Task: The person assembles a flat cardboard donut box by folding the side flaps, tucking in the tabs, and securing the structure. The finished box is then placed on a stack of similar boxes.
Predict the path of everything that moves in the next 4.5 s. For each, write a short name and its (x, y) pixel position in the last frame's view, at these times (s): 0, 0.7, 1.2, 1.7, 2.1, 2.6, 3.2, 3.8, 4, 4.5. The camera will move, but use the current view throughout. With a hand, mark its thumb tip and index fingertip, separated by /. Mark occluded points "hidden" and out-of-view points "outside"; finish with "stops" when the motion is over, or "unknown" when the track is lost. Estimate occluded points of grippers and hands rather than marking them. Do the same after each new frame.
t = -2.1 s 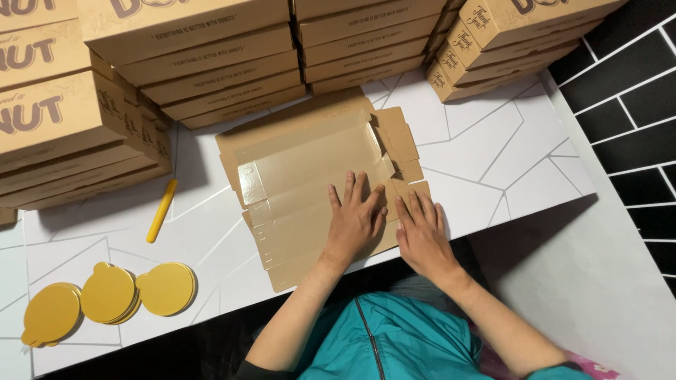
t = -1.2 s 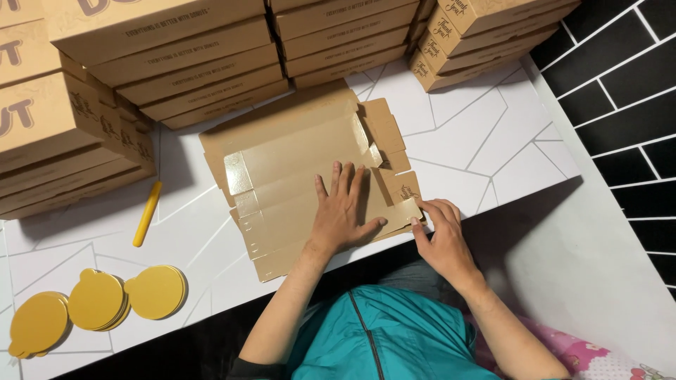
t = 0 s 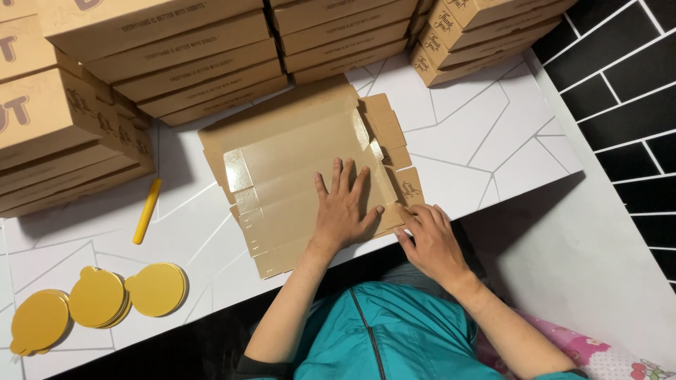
left hand: (384, 208)/(366, 170) (383, 201)/(365, 169) (382, 200)/(364, 169) (357, 199)/(364, 170) (301, 169)/(293, 142) (242, 158)/(219, 139) (253, 164)/(242, 140) (253, 168)/(243, 149) (233, 174)/(215, 159) (240, 176)/(221, 162)
right hand: (394, 231)/(399, 214) (388, 230)/(395, 207) (385, 240)/(397, 215) (408, 213)/(425, 186) (342, 185)/(335, 159) (257, 161)/(251, 136) (260, 159)/(246, 137) (258, 160)/(247, 136) (258, 160)/(247, 134) (260, 164)/(237, 143)

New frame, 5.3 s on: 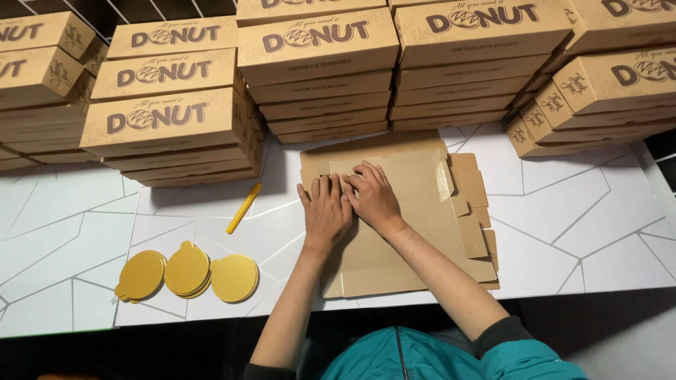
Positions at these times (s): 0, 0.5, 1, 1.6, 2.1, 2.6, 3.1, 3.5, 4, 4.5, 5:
left hand: (344, 199)/(336, 177) (344, 205)/(332, 184) (350, 228)/(337, 208) (350, 232)/(341, 210) (323, 208)/(302, 188) (339, 236)/(317, 225) (352, 250)/(353, 226) (348, 250)/(339, 223) (348, 241)/(336, 214) (349, 242)/(339, 219) (355, 239)/(337, 225)
right hand: (349, 188)/(345, 180) (349, 189)/(346, 181) (349, 188)/(346, 182) (357, 188)/(345, 181) (360, 183)/(351, 173) (347, 204)/(346, 187) (363, 223)/(344, 206) (358, 223)/(345, 212) (359, 221)/(346, 212) (361, 222)/(345, 212) (363, 220)/(349, 200)

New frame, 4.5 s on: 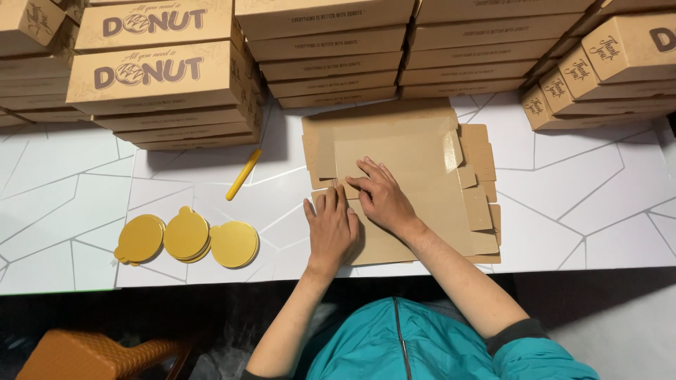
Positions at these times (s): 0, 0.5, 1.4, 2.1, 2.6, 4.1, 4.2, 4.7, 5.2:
left hand: (350, 212)/(341, 188) (357, 209)/(339, 195) (336, 233)/(317, 219) (341, 246)/(297, 223) (380, 242)/(365, 223) (361, 253)/(342, 231) (355, 236)/(340, 213) (363, 251)/(347, 227) (367, 257)/(349, 242)
right hand: (363, 192)/(348, 182) (366, 190)/(351, 168) (357, 218)/(352, 193) (358, 220)/(352, 192) (377, 210)/(356, 186) (367, 213)/(351, 203) stops

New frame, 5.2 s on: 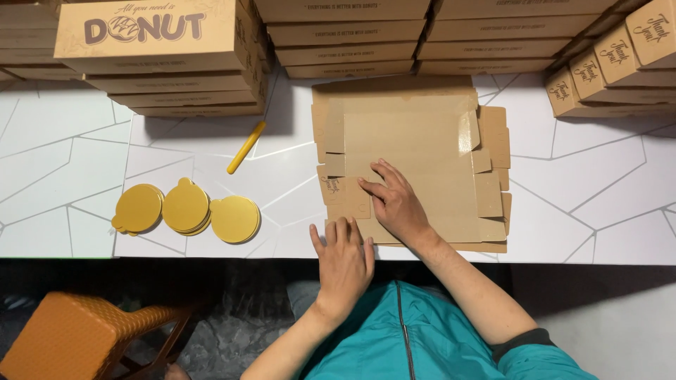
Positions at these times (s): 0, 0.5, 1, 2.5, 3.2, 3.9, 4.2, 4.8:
left hand: (372, 239)/(354, 222) (333, 212)/(317, 200) (345, 246)/(325, 229) (365, 262)/(346, 230) (365, 255)/(343, 241) (406, 204)/(404, 172) (452, 171)/(456, 121) (460, 148)/(465, 120)
right hand: (376, 192)/(360, 182) (378, 190)/(368, 179) (359, 218)/(360, 190) (362, 218)/(360, 195) (364, 215)/(360, 194) (443, 158)/(440, 151) (473, 116)/(489, 96) (485, 118)/(489, 102)

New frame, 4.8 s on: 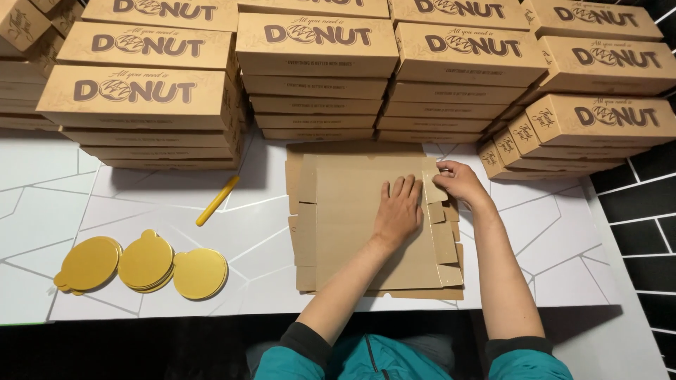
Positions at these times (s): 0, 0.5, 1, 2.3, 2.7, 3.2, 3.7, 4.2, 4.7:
left hand: (417, 206)/(420, 182) (421, 208)/(432, 184) (422, 190)/(418, 186) (431, 170)/(426, 181) (429, 167)/(422, 180) (431, 165)/(419, 179) (429, 165)/(419, 176) (427, 177)/(425, 175) (435, 184)/(435, 177)
right hand: (435, 180)/(437, 167) (428, 158)/(426, 151) (424, 176)/(429, 172) (428, 178)/(429, 175) (446, 173)/(443, 168) (434, 171)/(435, 171) (436, 168)/(430, 172) (436, 170)/(430, 176) (436, 175)/(431, 171)

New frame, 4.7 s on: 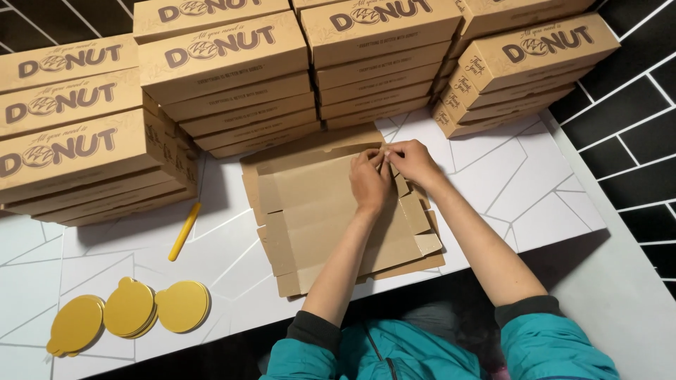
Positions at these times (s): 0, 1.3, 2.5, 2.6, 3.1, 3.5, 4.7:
left hand: (387, 161)/(386, 154) (263, 165)/(262, 170) (272, 181)/(273, 185) (271, 179)/(273, 185) (276, 183)/(276, 182) (260, 186)/(261, 186) (272, 176)/(274, 180)
right hand: (386, 151)/(382, 149) (283, 206)/(274, 189) (274, 180)/(278, 179) (275, 180)/(278, 178) (272, 179)/(279, 184) (273, 180)/(281, 182) (278, 174)/(278, 182)

